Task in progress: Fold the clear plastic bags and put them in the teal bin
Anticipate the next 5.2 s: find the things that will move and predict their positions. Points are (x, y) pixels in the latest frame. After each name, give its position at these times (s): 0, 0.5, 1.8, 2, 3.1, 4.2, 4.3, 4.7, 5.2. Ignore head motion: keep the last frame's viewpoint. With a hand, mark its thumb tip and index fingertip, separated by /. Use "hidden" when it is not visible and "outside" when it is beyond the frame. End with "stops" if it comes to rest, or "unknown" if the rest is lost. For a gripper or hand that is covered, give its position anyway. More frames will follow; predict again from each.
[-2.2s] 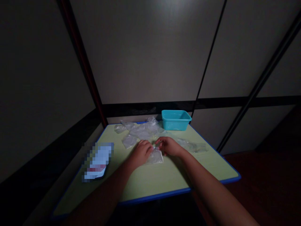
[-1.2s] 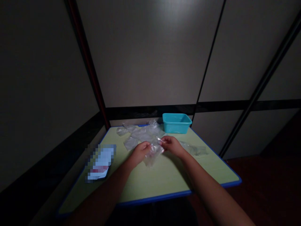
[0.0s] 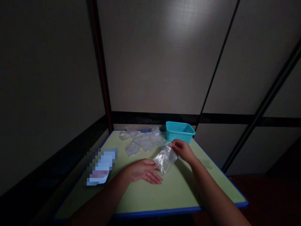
teal plastic bin: (180, 132) (180, 132) (179, 125) (178, 124) (158, 161) (162, 162) stops
folded clear plastic bag: (165, 159) (193, 143) (192, 136) (197, 133) (186, 142) (154, 136) (154, 137) (154, 140) (159, 147)
left hand: (159, 165)/(159, 171) (153, 151)/(154, 158) unknown
right hand: (168, 144)/(171, 147) (199, 134)/(201, 136) (205, 131)/(203, 134) (210, 131)/(207, 134) (195, 135)/(194, 138) (157, 127)/(157, 129) (156, 129)/(156, 131) (156, 130)/(157, 131) (162, 140)/(163, 139)

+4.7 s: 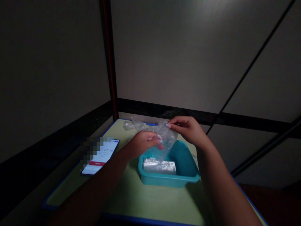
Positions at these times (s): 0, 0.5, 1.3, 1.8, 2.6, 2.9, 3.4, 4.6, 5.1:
folded clear plastic bag: (162, 138) (167, 146) (164, 158) (165, 151) (163, 164) (159, 165) stops
left hand: (161, 142)/(163, 144) (159, 144)/(160, 143) (152, 137)/(151, 141) (153, 137)/(152, 142) (153, 135)/(154, 143) (153, 136)/(154, 142) (154, 136)/(153, 143) (153, 135)/(153, 143) (154, 135)/(153, 141)
right hand: (167, 126)/(167, 128) (172, 140)/(173, 139) (172, 150)/(174, 152) (174, 144)/(178, 146) (172, 165)/(170, 160) (168, 163)/(162, 159) (167, 172)/(153, 175) (161, 163)/(151, 164) (167, 172)/(157, 175)

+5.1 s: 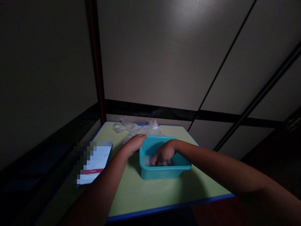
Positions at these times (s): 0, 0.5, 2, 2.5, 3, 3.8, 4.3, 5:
teal plastic bin: (164, 158) (163, 158) (185, 140) (185, 128) stops
folded clear plastic bag: (155, 161) (156, 162) (181, 140) hidden hidden hidden hidden hidden
bunch of clear plastic bags: (147, 129) (147, 129) (147, 129) (147, 129) (147, 129) (147, 129) (155, 135) (154, 136)
left hand: (148, 135)/(148, 140) (148, 134)/(144, 141) (154, 139)/(151, 142) (155, 153)/(150, 142) (152, 153)/(149, 143) (143, 144)/(134, 135) (139, 141)/(134, 135) (153, 155)/(154, 147)
right hand: (164, 166)/(155, 170) (178, 143)/(179, 141) (202, 145)/(200, 143) (194, 131)/(194, 131) unknown

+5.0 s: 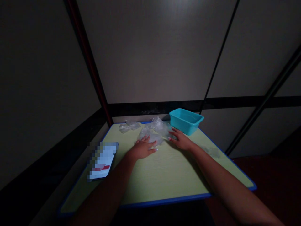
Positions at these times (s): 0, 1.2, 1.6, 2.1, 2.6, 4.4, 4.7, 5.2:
bunch of clear plastic bags: (155, 132) (156, 141) (158, 141) (150, 142) (151, 146) (149, 151) (148, 146) (147, 131)
left hand: (157, 151)/(158, 142) (163, 141)/(161, 136) (156, 133)/(154, 138) (140, 123)/(142, 131) unknown
right hand: (168, 139)/(168, 133) (161, 142)/(166, 148) (167, 134)/(173, 141) (162, 144)/(159, 149) (157, 151)/(155, 140) (151, 147)/(147, 139) (149, 170)/(144, 152) (152, 134)/(150, 130)

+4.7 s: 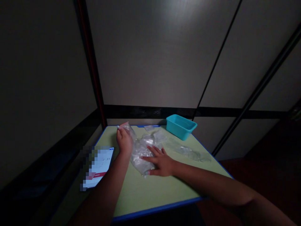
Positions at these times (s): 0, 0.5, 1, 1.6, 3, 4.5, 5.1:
bunch of clear plastic bags: (145, 151) (143, 136) (144, 135) (145, 135) (152, 139) (153, 139) (156, 143)
long clear plastic bag: (190, 153) (190, 153) (182, 149) (159, 138) hidden hidden hidden
right hand: (148, 176)/(142, 158) (149, 139)/(148, 135) (185, 157)/(184, 146) (160, 144)/(160, 138) (164, 134)/(160, 134) (180, 126)/(171, 135) (163, 140)/(164, 143)

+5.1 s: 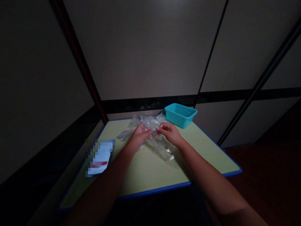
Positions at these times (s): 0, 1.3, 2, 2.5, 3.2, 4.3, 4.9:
bunch of clear plastic bags: (150, 132) (152, 129) (152, 128) (152, 133) (153, 134) (154, 130) (136, 127)
left hand: (154, 129)/(149, 128) (154, 131)/(155, 123) (130, 119)/(136, 114) (140, 119)/(149, 119) (146, 132)/(143, 133) (140, 124)/(139, 127) (106, 111)/(106, 118)
right hand: (157, 129)/(159, 132) (172, 114)/(171, 121) (170, 114)/(169, 119) (163, 125)/(162, 121) (170, 117)/(170, 121) (172, 115)/(172, 118) (154, 110)/(155, 117)

